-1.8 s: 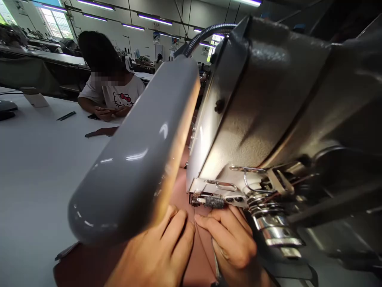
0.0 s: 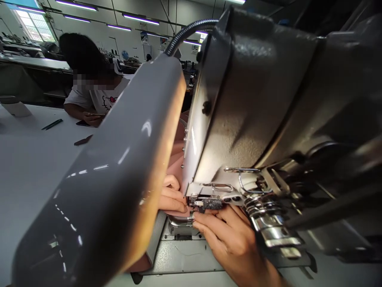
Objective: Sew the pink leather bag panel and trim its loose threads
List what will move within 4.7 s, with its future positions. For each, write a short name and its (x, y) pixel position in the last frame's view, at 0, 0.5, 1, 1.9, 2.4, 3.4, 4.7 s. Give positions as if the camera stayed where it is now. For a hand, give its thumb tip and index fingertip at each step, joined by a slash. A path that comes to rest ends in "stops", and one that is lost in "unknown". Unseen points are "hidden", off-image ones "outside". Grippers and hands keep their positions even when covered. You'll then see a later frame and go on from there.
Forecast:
pink leather bag panel: (175, 171) (159, 186) (141, 201) (141, 201) (141, 201) (141, 201) (132, 193)
small black reinforcement patch: hidden (245, 273) (229, 260) (208, 266) (212, 234) (188, 242) (194, 242)
right hand: (204, 220)/(196, 218) (256, 269)/(248, 274) (240, 264)/(237, 266) (207, 275)/(213, 256) (221, 241)/(221, 248) (201, 251)/(194, 240) (213, 231)/(202, 237)

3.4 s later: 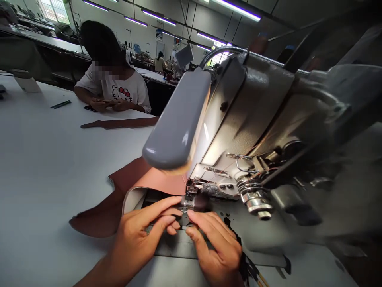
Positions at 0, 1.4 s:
pink leather bag panel: (133, 185) (137, 175)
left hand: (172, 213)/(182, 202) (170, 209)/(179, 181)
right hand: (194, 227)/(189, 217) (205, 213)/(196, 217)

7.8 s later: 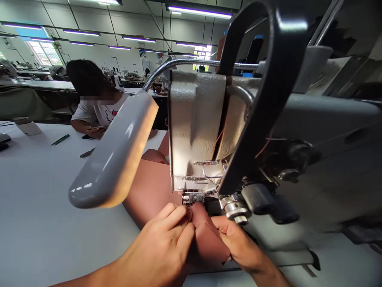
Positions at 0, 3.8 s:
pink leather bag panel: (162, 194) (174, 193)
left hand: (192, 239)/(198, 232) (170, 238)/(188, 226)
right hand: (203, 229)/(212, 251) (196, 230)/(190, 220)

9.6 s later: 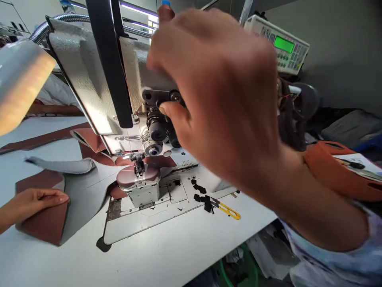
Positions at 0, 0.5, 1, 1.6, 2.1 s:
pink leather bag panel: hidden hidden (75, 231) (59, 237) (59, 239)
yellow thread snips: (226, 210) (223, 205) (161, 244) (112, 250) (105, 255)

